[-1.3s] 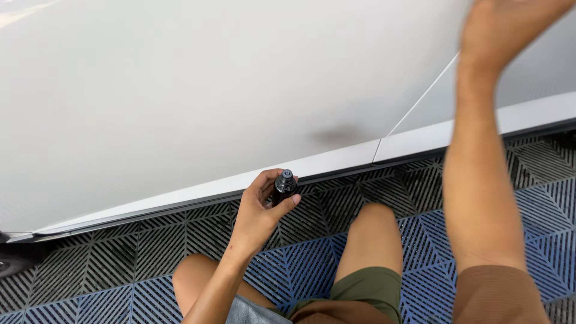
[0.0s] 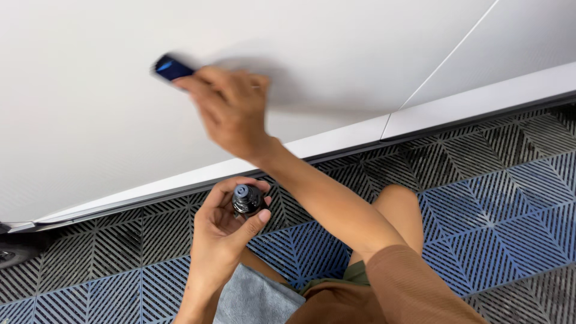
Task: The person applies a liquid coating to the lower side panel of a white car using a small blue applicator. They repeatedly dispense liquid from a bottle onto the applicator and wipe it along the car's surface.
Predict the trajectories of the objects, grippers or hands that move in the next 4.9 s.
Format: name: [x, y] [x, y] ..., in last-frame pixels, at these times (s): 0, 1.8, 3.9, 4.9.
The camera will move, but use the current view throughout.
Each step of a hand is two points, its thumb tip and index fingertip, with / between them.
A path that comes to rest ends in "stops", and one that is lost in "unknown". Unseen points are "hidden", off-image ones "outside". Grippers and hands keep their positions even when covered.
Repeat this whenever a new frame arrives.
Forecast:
small black bottle: [246, 200] [314, 174] [252, 189] [294, 174]
blue applicator pad: [180, 73] hidden [192, 5] [320, 184]
left hand: [268, 213]/[259, 184] [330, 188]/[321, 162] [269, 199]/[258, 178] [287, 184]/[296, 156]

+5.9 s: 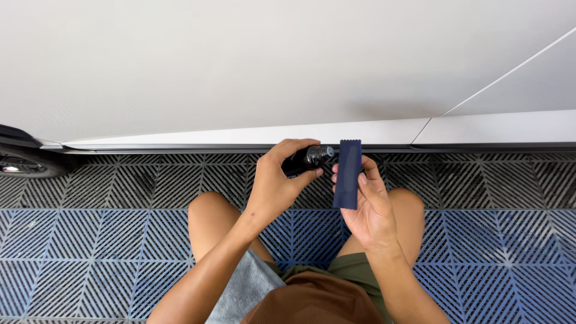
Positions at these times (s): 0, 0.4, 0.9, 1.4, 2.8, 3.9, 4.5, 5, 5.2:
small black bottle: [306, 159] [311, 171] [309, 166] [247, 178] [261, 174] [315, 180] [326, 181] [333, 182] [333, 180]
blue applicator pad: [347, 174] [506, 57] [523, 12] [229, 30] hidden [396, 90] [414, 111] [425, 114] [442, 97]
left hand: [319, 172]/[316, 142] [326, 184]/[324, 155] [324, 182]/[322, 153] [265, 188]/[260, 160] [277, 185]/[273, 161] [328, 195]/[328, 171] [340, 195]/[338, 171] [347, 198]/[345, 173] [346, 194]/[344, 171]
right hand: [359, 174]/[357, 156] [495, 79]/[503, 71] [540, 46]/[532, 34] [271, 46]/[249, 39] [344, 57]/[331, 55] [393, 100]/[379, 98] [415, 117]/[406, 112] [428, 123]/[420, 121] [447, 106]/[451, 105]

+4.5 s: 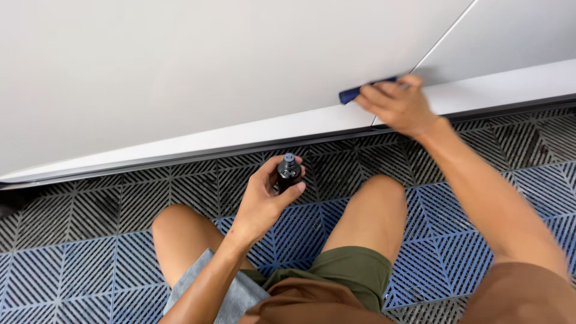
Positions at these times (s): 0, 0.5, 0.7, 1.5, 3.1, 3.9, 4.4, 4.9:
small black bottle: [288, 174] [296, 174] [295, 171] [277, 174] [174, 195] [201, 183] [226, 172] [245, 164]
blue applicator pad: [369, 89] [381, 91] [394, 71] [363, 96] [208, 114] [239, 76] [273, 107] [273, 1]
left hand: [304, 186]/[300, 161] [312, 187]/[307, 162] [311, 184]/[306, 160] [291, 184]/[286, 161] [191, 201]/[185, 180] [216, 190]/[211, 169] [240, 182]/[235, 160] [260, 174]/[256, 152]
right hand: [371, 94]/[361, 91] [385, 100]/[377, 98] [400, 80]/[404, 78] [369, 104]/[356, 102] [214, 123]/[201, 118] [262, 90]/[248, 85] [279, 118]/[267, 111] [291, 39]/[281, 27]

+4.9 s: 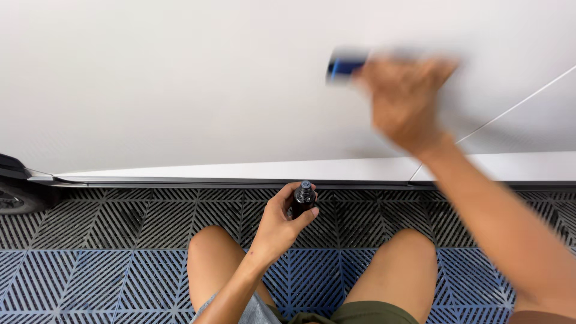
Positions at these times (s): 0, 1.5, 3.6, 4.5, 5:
small black bottle: [303, 200] [343, 197] [350, 175] [275, 188] [232, 191]
blue applicator pad: [358, 67] [399, 130] outside [543, 52] [197, 79]
left hand: [317, 211]/[314, 190] [358, 211]/[353, 189] [364, 187]/[360, 170] [289, 200]/[286, 180] [248, 201]/[245, 183]
right hand: [366, 98]/[362, 88] [403, 139]/[396, 134] outside [525, 48]/[563, 39] [208, 100]/[202, 90]

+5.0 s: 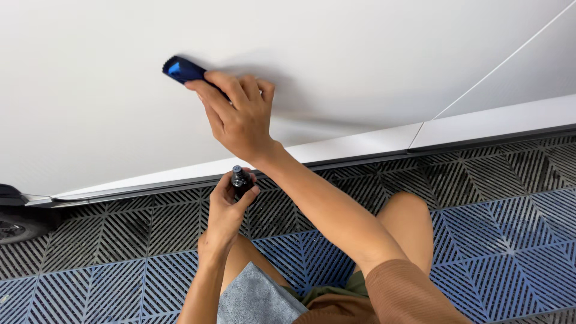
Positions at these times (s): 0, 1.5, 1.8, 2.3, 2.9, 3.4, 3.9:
small black bottle: [240, 183] [254, 183] [256, 183] [296, 177] [346, 163] [369, 158] [344, 160]
blue applicator pad: [191, 75] [282, 123] [357, 116] [371, 158] [365, 172] [373, 159] [362, 171]
left hand: [258, 189]/[251, 172] [271, 191]/[266, 172] [273, 191]/[267, 172] [311, 185]/[302, 162] [340, 176]/[349, 146] [358, 175]/[369, 142] [338, 171]/[341, 142]
right hand: [204, 94]/[197, 85] [284, 135]/[283, 131] [350, 126]/[353, 124] [382, 161]/[381, 152] [377, 170]/[369, 163] [384, 156]/[374, 150] [373, 166]/[362, 161]

